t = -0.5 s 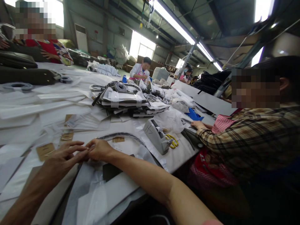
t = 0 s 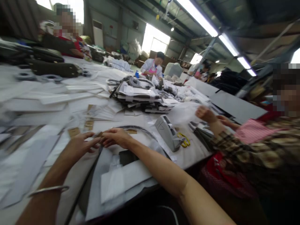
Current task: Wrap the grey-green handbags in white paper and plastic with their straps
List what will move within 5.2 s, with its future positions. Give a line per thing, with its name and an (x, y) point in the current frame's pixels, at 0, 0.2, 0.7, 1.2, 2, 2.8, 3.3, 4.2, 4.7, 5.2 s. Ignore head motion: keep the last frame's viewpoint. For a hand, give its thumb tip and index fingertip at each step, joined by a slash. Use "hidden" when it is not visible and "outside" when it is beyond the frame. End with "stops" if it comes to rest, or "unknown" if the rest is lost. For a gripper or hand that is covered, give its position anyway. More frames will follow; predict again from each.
grey-green handbag in white wrapping: (124, 172) (124, 172) (124, 172) (124, 172) (133, 167) (135, 170) (130, 156) (124, 136) hidden hidden
brown hang tag: (98, 137) (104, 136) (91, 139) (94, 149) stops
coiled wrapped strap: hidden hidden hidden hidden hidden hidden (55, 78) (55, 78) (54, 78) (56, 48)
right hand: (102, 135)/(104, 137) (106, 137)/(107, 139) (105, 142)/(102, 140) (114, 131)/(111, 128) (150, 167)/(147, 149) (146, 161)/(140, 147) (126, 145)/(121, 137) unknown

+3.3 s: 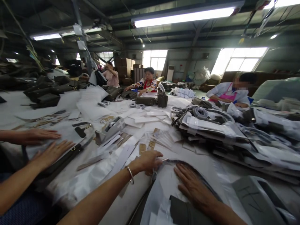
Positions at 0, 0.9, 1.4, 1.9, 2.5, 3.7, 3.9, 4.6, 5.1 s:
grey-green handbag in white wrapping: (180, 206) (176, 170) hidden hidden (184, 223) outside outside outside outside
coiled wrapped strap: (142, 106) (142, 106) (141, 105) (147, 90) (175, 159) (176, 189) (174, 189) (175, 181) (179, 183)
left hand: (160, 162)/(162, 156) (142, 110)/(144, 108) (142, 108)/(142, 106) (149, 94)/(145, 94) (178, 167)/(179, 156) (166, 163)/(168, 164) (168, 170)/(172, 165) (163, 170)/(171, 164) (175, 172)/(174, 168)

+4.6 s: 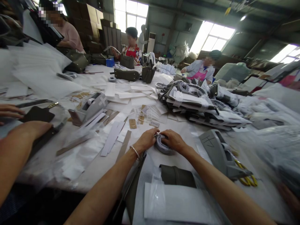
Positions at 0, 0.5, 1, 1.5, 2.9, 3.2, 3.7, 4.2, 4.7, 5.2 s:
grey-green handbag in white wrapping: (172, 191) (174, 192) (174, 193) (173, 182) (174, 191) (174, 191) (174, 191) (173, 192) (173, 188) (174, 188)
grey-brown paper strip: (124, 146) (124, 146) (124, 146) (124, 146) (158, 128) (182, 122) (174, 146) (171, 139) (170, 142) (165, 138)
left hand: (154, 138)/(160, 133) (163, 137)/(162, 135) stops
right hand: (163, 139)/(160, 135) (167, 139)/(168, 138) (187, 151)/(186, 151) (168, 138)/(165, 137) (147, 118)/(145, 120) (180, 119)/(174, 120) (172, 144)/(168, 145) (167, 137)/(165, 136) (166, 138)/(164, 133) (169, 136)/(161, 132)

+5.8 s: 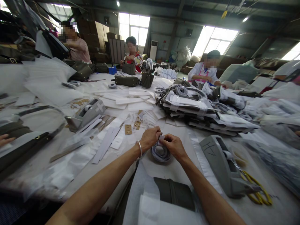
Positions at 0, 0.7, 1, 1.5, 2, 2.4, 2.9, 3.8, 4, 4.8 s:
left hand: (159, 133)/(160, 135) (159, 140)/(159, 139) (157, 145)/(157, 143) (159, 146)/(159, 140) (159, 147)/(162, 143) (160, 148)/(161, 142) (159, 147)/(161, 142) (161, 145)/(161, 141) stops
right hand: (160, 140)/(162, 141) (158, 142)/(162, 145) (158, 142)/(163, 144) (160, 144)/(166, 144) (162, 143)/(165, 144) (164, 143)/(162, 143) (161, 151)/(159, 144) (241, 169)/(242, 170) (242, 175)/(243, 179) (261, 205)/(260, 205)

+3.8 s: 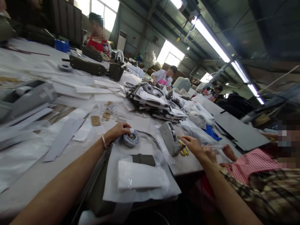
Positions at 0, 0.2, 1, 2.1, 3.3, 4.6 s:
grey-green handbag in white wrapping: (137, 172) (137, 173) (137, 175) (139, 176) (141, 164) (137, 148)
coiled wrapped strap: (131, 137) (132, 138) (133, 137) (133, 140) (135, 133) (131, 125)
left hand: (132, 133)/(132, 130) (133, 132)/(132, 130) (133, 132)/(132, 129) (132, 132)/(132, 129) (125, 123)/(125, 120) (115, 163)/(118, 154)
right hand: (180, 139)/(180, 140) (180, 143)/(180, 146) (186, 156)/(185, 157) (133, 132)/(137, 131) (136, 129)/(137, 122) (125, 167)/(123, 143)

